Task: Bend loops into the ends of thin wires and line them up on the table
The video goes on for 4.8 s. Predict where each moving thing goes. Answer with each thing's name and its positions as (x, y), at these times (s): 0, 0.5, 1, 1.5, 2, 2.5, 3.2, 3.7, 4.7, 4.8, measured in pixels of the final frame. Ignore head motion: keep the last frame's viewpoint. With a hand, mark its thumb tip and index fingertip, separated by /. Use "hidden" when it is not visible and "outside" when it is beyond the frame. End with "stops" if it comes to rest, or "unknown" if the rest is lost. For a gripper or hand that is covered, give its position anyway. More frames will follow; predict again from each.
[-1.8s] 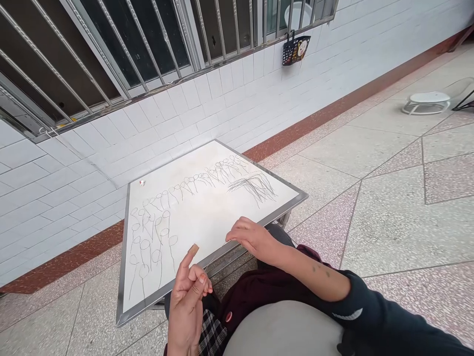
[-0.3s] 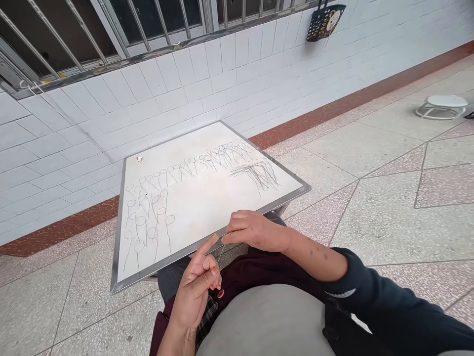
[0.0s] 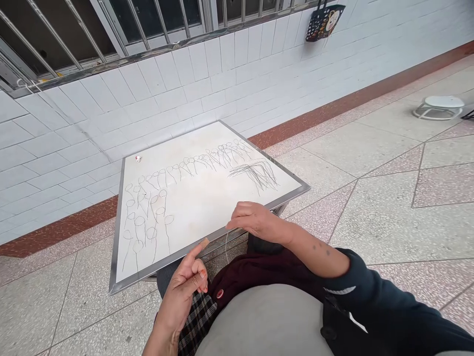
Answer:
thin wire: (227, 245) (218, 248) (222, 257) (219, 275) (218, 270) (218, 277) (209, 246) (212, 234) stops
left hand: (206, 266)/(205, 241) (214, 254)/(213, 231) (223, 269)/(217, 238) (219, 286)/(217, 254) (222, 269)/(216, 243) (218, 279)/(213, 254) (199, 247)/(199, 229) (211, 234)/(207, 215) (190, 217)/(195, 209) (195, 220)/(198, 210)
right hand: (236, 224)/(228, 233) (232, 230)/(220, 238) (230, 244)/(223, 251) (227, 262)/(224, 269) (227, 262)/(221, 269) (228, 267)/(223, 273) (221, 236)/(217, 239) (220, 229)/(213, 232) (225, 228)/(220, 231) (225, 228)/(220, 231)

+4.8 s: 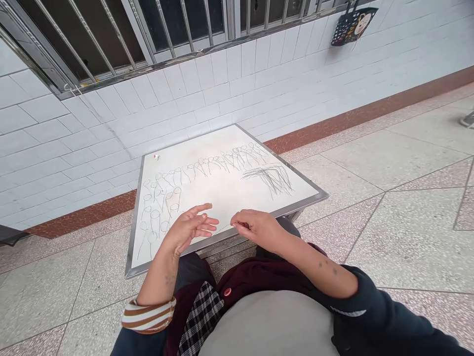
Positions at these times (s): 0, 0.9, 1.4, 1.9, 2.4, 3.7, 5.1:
thin wire: (224, 228) (232, 224) (230, 221) (229, 226) (221, 232) (226, 231) (217, 231)
left hand: (209, 215)/(212, 206) (235, 225)/(229, 211) (231, 220)/(224, 207) (229, 219)/(222, 207) (218, 219)/(213, 205) (223, 221)/(216, 207) (203, 224)/(195, 210)
right hand: (237, 225)/(232, 228) (238, 224)/(236, 227) (236, 224)/(230, 222) (235, 227)/(229, 227) (232, 236)/(226, 237) (235, 234)/(228, 235) (239, 234)/(234, 235)

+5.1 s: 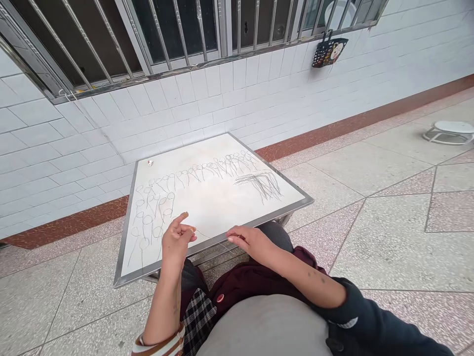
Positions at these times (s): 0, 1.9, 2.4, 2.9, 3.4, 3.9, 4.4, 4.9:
thin wire: (173, 230) (173, 230) (176, 237) (189, 240) (184, 240) (177, 237) (187, 238) (197, 262)
left hand: (196, 228)/(189, 215) (214, 246)/(218, 236) (209, 252)/(215, 252) (188, 245)/(177, 234) (184, 246)/(169, 239) (183, 246)/(177, 238) (191, 253)/(179, 240) (188, 257)/(177, 244)
right hand: (231, 238)/(227, 239) (217, 222)/(214, 223) (183, 227)/(181, 232) (194, 233)/(193, 236) (188, 234)/(187, 235) (188, 234)/(192, 237) (194, 239)/(200, 238) (195, 246)/(190, 244)

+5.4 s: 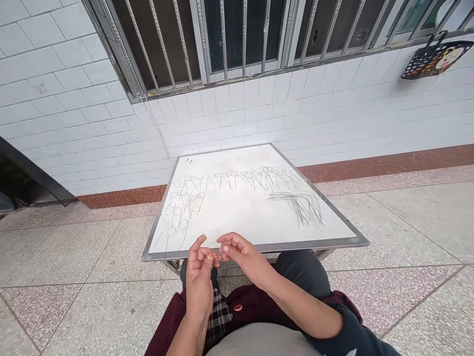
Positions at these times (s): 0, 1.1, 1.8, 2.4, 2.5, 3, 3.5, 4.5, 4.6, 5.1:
thin wire: (218, 256) (233, 270) (235, 262) (237, 266) (237, 269) (234, 264) (249, 247) (255, 237) (257, 237) (256, 232)
left hand: (210, 254)/(205, 238) (234, 278)/(232, 250) (231, 266)/(234, 247) (232, 281)/(238, 253) (231, 283)/(238, 255) (220, 275)/(227, 252) (234, 253)/(237, 235) (231, 243)/(236, 219) (231, 244)/(238, 220) (235, 238)/(238, 217)
right hand: (223, 246)/(218, 243) (249, 262)/(240, 276) (249, 260)/(237, 264) (249, 262)/(239, 270) (249, 263)/(239, 272) (253, 256)/(240, 261) (250, 249)/(241, 245) (247, 248)/(242, 241) stops

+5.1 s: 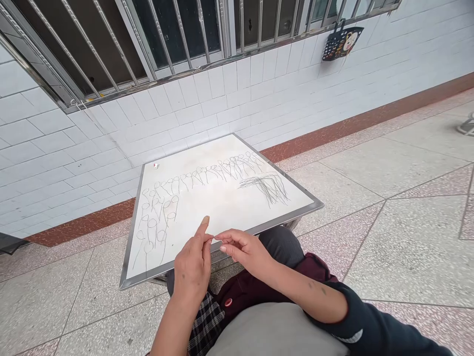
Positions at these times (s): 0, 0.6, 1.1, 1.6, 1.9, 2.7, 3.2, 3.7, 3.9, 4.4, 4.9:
thin wire: (213, 238) (217, 246) (219, 246) (212, 248) (212, 251) (213, 249) (209, 230) (211, 252) (208, 254) (201, 262) (190, 267)
left hand: (208, 242)/(207, 219) (213, 241)/(208, 220) (215, 242)/(211, 221) (204, 241)/(202, 221) (208, 243)/(204, 222) (209, 247)/(217, 225) (208, 263)/(204, 246) (204, 247)/(195, 231) (200, 248)/(191, 234) (185, 250)/(171, 238) (157, 255)/(139, 245)
right hand: (221, 248)/(215, 240) (225, 246)/(221, 250) (223, 245)/(221, 250) (220, 251)/(216, 255) (219, 255)/(215, 261) (217, 254)/(214, 261) (223, 242)/(220, 247) (217, 256)/(215, 260) (216, 262)/(214, 265) (214, 267)/(210, 273) (222, 279)/(220, 286)

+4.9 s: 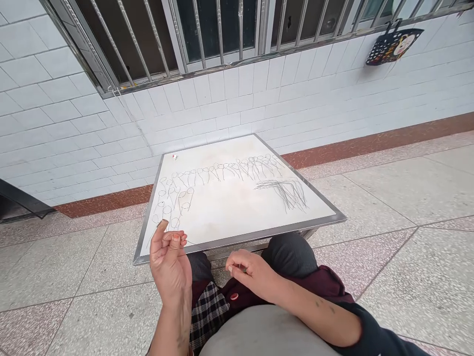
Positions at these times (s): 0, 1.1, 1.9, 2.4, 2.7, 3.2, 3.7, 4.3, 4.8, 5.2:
thin wire: (205, 251) (203, 250) (266, 195) (280, 186) (280, 182) hidden hidden hidden hidden hidden
thin wire with a looped end: (190, 199) (190, 199) (190, 199) (190, 199) (190, 199) (190, 199) (191, 200) (195, 199) (219, 208) (219, 209)
left hand: (179, 233)/(163, 222) (188, 235)/(177, 222) (219, 260)/(216, 251) unknown
right hand: (233, 269)/(231, 276) (218, 255)/(211, 258) (271, 203)/(267, 206) (278, 194)/(280, 192) (279, 192)/(279, 190) (209, 229)/(205, 228) (193, 217)/(190, 218) (201, 210)/(204, 207) (226, 216)/(229, 214) (226, 215)/(228, 213)

